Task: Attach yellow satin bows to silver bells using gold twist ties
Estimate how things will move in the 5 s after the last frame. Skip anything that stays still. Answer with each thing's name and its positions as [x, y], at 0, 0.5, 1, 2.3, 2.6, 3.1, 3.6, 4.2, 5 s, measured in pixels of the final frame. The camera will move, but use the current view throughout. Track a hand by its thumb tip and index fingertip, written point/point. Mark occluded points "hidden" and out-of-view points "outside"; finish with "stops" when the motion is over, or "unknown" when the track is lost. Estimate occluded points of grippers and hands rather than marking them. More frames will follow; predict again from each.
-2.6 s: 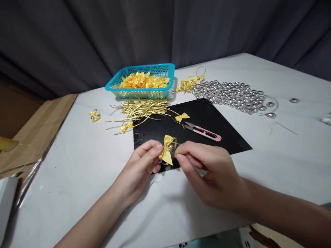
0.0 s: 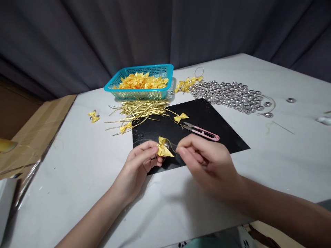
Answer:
yellow satin bow with silver bell and gold loop: [164, 148] [163, 153] [166, 154] [166, 148] [168, 147] [165, 147] [158, 145] [162, 150] [165, 149]
left hand: [161, 146]/[163, 151] [160, 151]/[160, 156] [164, 152]/[163, 159] [165, 149]/[167, 156] [166, 148]/[167, 150] [162, 150]/[167, 150] [153, 148]/[159, 146] [157, 150]/[164, 152] [162, 150]/[167, 151]
right hand: [181, 149]/[180, 158] [178, 158]/[177, 168] [177, 158]/[174, 167] [171, 152]/[176, 158] [172, 150]/[175, 157] [176, 150]/[176, 158] [174, 151]/[167, 146] [170, 153]/[168, 156] [180, 150]/[179, 156]

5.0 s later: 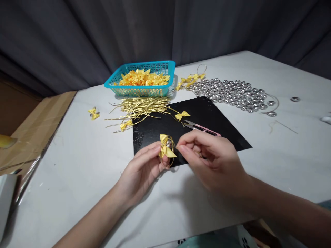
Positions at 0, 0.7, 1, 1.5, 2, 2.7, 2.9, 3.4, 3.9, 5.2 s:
yellow satin bow with silver bell and gold loop: [167, 147] [167, 148] [168, 148] [168, 147] [168, 147] [169, 150] [169, 150] [172, 154] [167, 150] [167, 159]
thin gold thread with needle: hidden hidden hidden hidden hidden hidden hidden hidden [173, 143] [178, 161]
left hand: [163, 148]/[168, 149] [165, 148]/[172, 149] [167, 149]/[172, 150] [167, 148]/[172, 150] [167, 149]/[174, 152] [167, 150]/[169, 159] [169, 151]/[172, 156] [173, 154]/[174, 162] [168, 150]/[169, 156] [169, 157]/[162, 170]
right hand: [181, 148]/[180, 154] [177, 150]/[176, 158] [176, 151]/[176, 157] [175, 149]/[175, 156] [174, 149]/[173, 154] [175, 155]/[172, 162] [175, 156]/[173, 162] [177, 158]/[175, 164] [177, 157]/[173, 163] [167, 162]/[175, 158]

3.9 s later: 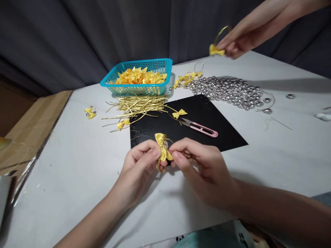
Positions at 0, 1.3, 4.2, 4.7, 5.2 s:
yellow satin bow with silver bell and gold loop: [163, 148] [163, 157] [161, 151] [161, 148] [157, 149]
thin gold thread with needle: [170, 141] [174, 158] hidden hidden [206, 157]
left hand: [164, 148]/[165, 154] [165, 154]/[158, 168] [162, 153]/[156, 158] [162, 148]/[155, 155] [154, 146]/[151, 155]
right hand: [174, 154]/[169, 161] [163, 160]/[171, 156] unknown

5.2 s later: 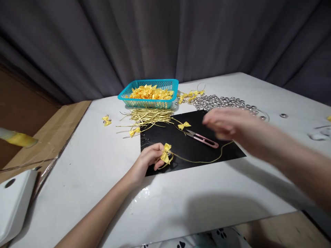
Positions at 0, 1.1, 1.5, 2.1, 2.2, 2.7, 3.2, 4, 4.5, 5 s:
yellow satin bow with silver bell and gold loop: [167, 154] [176, 156] [175, 149] [173, 149] [174, 147] [169, 145] [171, 152] [167, 147] [167, 144] [167, 159]
thin gold thread with needle: [207, 162] [190, 162] [188, 160] [188, 160] [188, 160] [183, 159] [187, 160] [183, 157] [185, 162] [187, 168]
left hand: [164, 151]/[161, 158] [173, 152]/[167, 150] [171, 153]/[168, 154] [166, 144]/[168, 145] [170, 147]/[169, 149] [167, 146]/[163, 148] [158, 138]/[166, 144] [166, 146]/[165, 146] [159, 144]/[160, 143] [164, 152]/[163, 152]
right hand: [193, 122]/[192, 131] [167, 148]/[171, 152] [172, 141]/[175, 146] [167, 144]/[171, 148] [167, 142]/[171, 148] [170, 141]/[177, 147] [170, 144]/[175, 150] [174, 143]/[180, 147] unknown

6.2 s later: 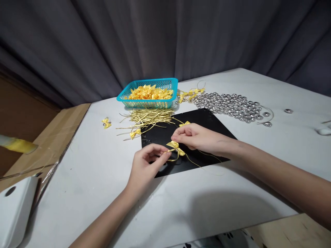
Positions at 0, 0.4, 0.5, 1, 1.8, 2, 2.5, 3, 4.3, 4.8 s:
yellow satin bow with silver bell and gold loop: [175, 149] [178, 154] [178, 154] [179, 154] [169, 149] [170, 147] [170, 148] [170, 147] [170, 147] [167, 144]
thin gold thread with needle: [192, 162] [195, 164] [195, 164] [194, 165] [193, 162] [192, 161] [198, 161] hidden [171, 156] [173, 164]
left hand: [170, 153]/[169, 154] [169, 151]/[173, 161] [170, 151]/[171, 163] [172, 150]/[169, 147] [168, 147]/[167, 152] [167, 147]/[165, 150] [167, 149]/[166, 147] [166, 147]/[166, 144] [168, 150]/[166, 144] [165, 146]/[162, 140]
right hand: [168, 140]/[175, 145] [170, 147]/[179, 151] [170, 147]/[178, 151] [171, 147]/[180, 150] [172, 152]/[177, 156] [173, 153]/[178, 155] [175, 148]/[182, 149] [172, 148]/[178, 151] [174, 160]/[178, 166] [183, 137]/[182, 153]

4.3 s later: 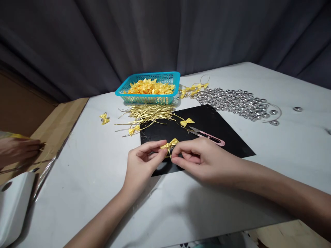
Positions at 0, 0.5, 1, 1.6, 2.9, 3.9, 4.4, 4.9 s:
yellow satin bow with silver bell and gold loop: [170, 146] [166, 143] [159, 140] [165, 156] [168, 151] [160, 146] [180, 168] [168, 154]
thin gold thread with needle: [171, 155] [173, 164] [191, 156] hidden [165, 142] [180, 146] [175, 149] [182, 155]
left hand: [168, 149]/[166, 142] [164, 145]/[162, 138] [158, 139]/[155, 136] [165, 148]/[168, 148] [165, 149]/[164, 146] [159, 142]/[158, 144] [181, 166]/[180, 170] [168, 149]/[168, 153]
right hand: [174, 159]/[178, 166] [184, 136]/[183, 153] [274, 114]/[236, 171] [168, 150]/[174, 166] [168, 155]/[174, 167] [193, 141]/[191, 149] [172, 134]/[174, 138] [195, 160]/[187, 157]

